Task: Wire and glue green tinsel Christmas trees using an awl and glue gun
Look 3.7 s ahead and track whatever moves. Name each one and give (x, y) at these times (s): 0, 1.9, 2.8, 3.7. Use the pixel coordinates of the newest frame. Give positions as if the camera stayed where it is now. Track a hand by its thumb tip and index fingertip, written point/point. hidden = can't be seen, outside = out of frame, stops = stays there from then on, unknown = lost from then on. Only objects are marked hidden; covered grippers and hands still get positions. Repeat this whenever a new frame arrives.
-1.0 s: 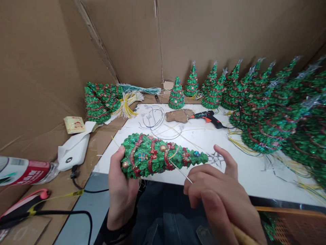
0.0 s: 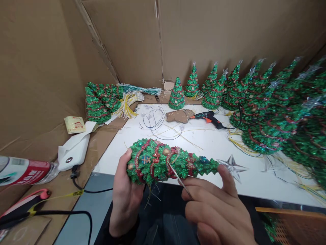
green Christmas tree with red garland and clear star: (166, 163) (158, 159) (162, 161) (164, 162)
awl with wooden handle: (190, 194) (240, 194) (236, 200) (233, 196)
left hand: (133, 146)/(140, 145) (118, 150)/(126, 152) (126, 150)/(131, 144) (127, 149)/(134, 143)
right hand: (207, 218)/(188, 219) (216, 175)/(211, 184) (212, 180)/(213, 194) (213, 175)/(211, 191)

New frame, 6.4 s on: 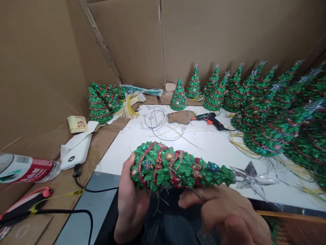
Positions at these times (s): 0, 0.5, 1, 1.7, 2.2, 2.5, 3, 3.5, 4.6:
green Christmas tree with red garland and clear star: (173, 169) (168, 167) (170, 168) (166, 165) (156, 162) (155, 162) (155, 163) (154, 164) (161, 166)
awl with wooden handle: hidden (210, 200) (206, 203) (212, 198) (227, 211) (193, 193) (198, 205) (200, 204) (231, 212)
left hand: (136, 151)/(147, 147) (129, 152)/(138, 148) (134, 152)/(143, 147) (125, 154)/(135, 148) (117, 163)/(129, 159) (115, 168)/(124, 163) (110, 170)/(118, 165) (109, 169)/(112, 168) (122, 159)/(129, 149)

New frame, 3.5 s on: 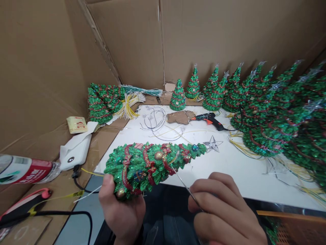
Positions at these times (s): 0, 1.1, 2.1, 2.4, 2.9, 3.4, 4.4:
green Christmas tree with red garland and clear star: (153, 165) (160, 166) (160, 166) (160, 167) (161, 168) (164, 168) (167, 170)
awl with wooden handle: (198, 204) (229, 212) (206, 202) (222, 207) (233, 209) (229, 209) (223, 210)
left hand: (107, 170)/(110, 169) (121, 159)/(127, 150) (117, 159)/(125, 153) (116, 160)/(122, 163) (117, 160)/(123, 165) (126, 156)/(133, 148) (126, 156)/(133, 148)
right hand: (210, 242)/(195, 230) (215, 206)/(209, 224) (228, 243)/(206, 235) (234, 222)/(214, 233) (231, 208)/(218, 234) unknown

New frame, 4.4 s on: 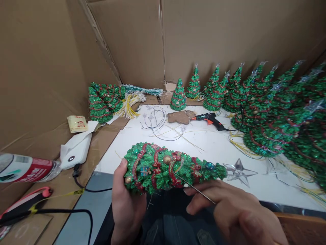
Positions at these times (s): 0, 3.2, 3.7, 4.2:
green Christmas tree with red garland and clear star: (168, 169) (162, 167) (159, 164) (160, 165)
left hand: (126, 156)/(133, 148) (123, 161)/(129, 154) (115, 162)/(121, 157) (119, 159)/(127, 161)
right hand: (244, 223)/outside (218, 202)/(205, 218) (229, 205)/(212, 220) (225, 204)/(215, 221)

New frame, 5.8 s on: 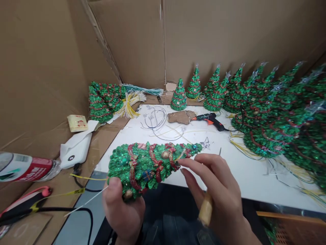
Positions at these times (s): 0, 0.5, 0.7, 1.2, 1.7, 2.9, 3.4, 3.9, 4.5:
green Christmas tree with red garland and clear star: (153, 165) (154, 163) (155, 163) (157, 163) (159, 158) (173, 150) stops
awl with wooden handle: (209, 195) (201, 184) (199, 180) (198, 181) (217, 160) (222, 146) (210, 121) (211, 120) (229, 113)
black and orange glue gun: (210, 119) (210, 119) (210, 119) (210, 119) (210, 119) (210, 119) (208, 115) (207, 115) (208, 108)
right hand: (192, 172)/(182, 165) (186, 162)/(179, 164) (183, 161)/(179, 161) (188, 162)/(182, 164) (212, 145)/(211, 146) (213, 136)/(211, 145) (207, 120)/(212, 118) (208, 122)/(211, 118) (206, 113)/(212, 113)

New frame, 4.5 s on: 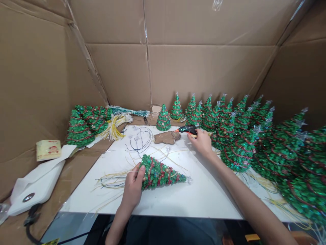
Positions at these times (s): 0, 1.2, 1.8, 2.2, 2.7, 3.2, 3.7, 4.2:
awl with wooden handle: (208, 134) (193, 140) (197, 138) (202, 150) (200, 154) stops
black and orange glue gun: (190, 130) (186, 131) (191, 130) (188, 143) (186, 149) stops
right hand: (190, 135)/(195, 134) (188, 138)/(191, 135) (191, 135)/(195, 133) (191, 149)/(191, 142) (188, 155)/(187, 150) stops

